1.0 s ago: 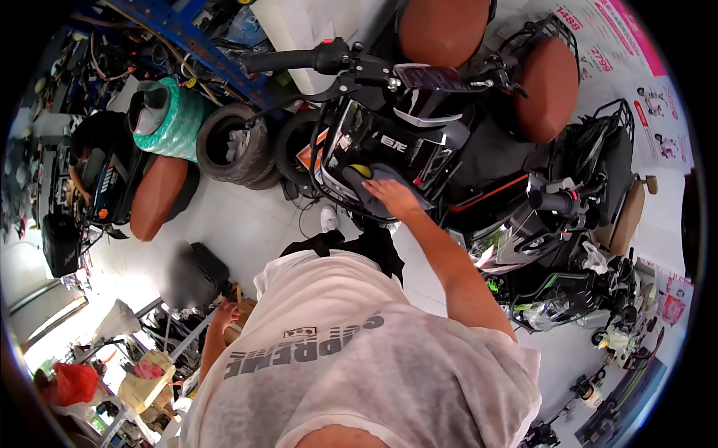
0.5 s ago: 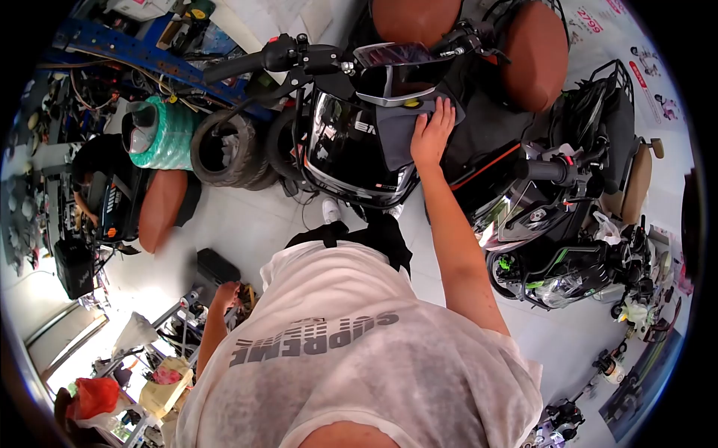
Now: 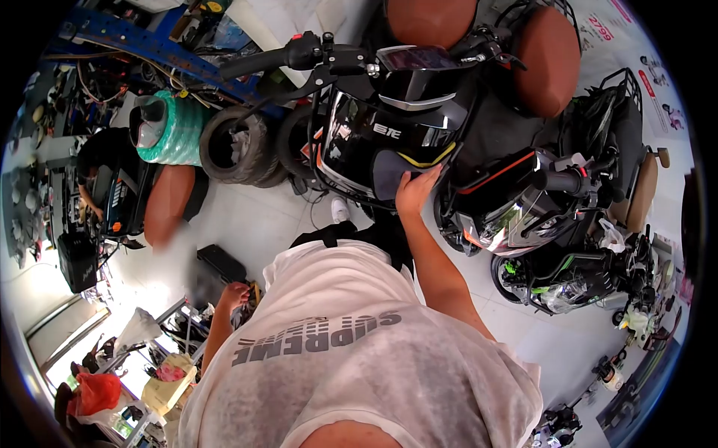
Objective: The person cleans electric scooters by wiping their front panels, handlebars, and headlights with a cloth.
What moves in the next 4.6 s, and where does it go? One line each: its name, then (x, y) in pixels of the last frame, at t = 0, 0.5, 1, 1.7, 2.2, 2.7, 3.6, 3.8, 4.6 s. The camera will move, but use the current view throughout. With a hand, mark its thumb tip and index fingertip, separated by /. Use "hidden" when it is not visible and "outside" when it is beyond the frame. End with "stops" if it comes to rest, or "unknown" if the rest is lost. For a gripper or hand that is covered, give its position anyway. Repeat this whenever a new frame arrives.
gray and yellow cleaning cloth: (402, 170) (362, 125) (359, 169) (420, 149) (390, 151) (349, 118) (320, 137) (322, 142) (356, 173)
left hand: (245, 286)/(247, 288) (240, 284)/(240, 286) (253, 311)/(257, 311) (313, 318)/(316, 317) (350, 361)/(354, 361) (378, 388)/(381, 386) (458, 376)/(462, 372) (460, 378)/(464, 375) (438, 378)/(440, 374)
right hand: (407, 172)/(437, 165) (352, 129)/(341, 103) (348, 181)/(330, 170) (410, 148)/(406, 126) (384, 161)/(365, 143) (332, 120)/(319, 105) (307, 152)/(310, 146) (309, 158)/(312, 153) (357, 185)/(348, 180)

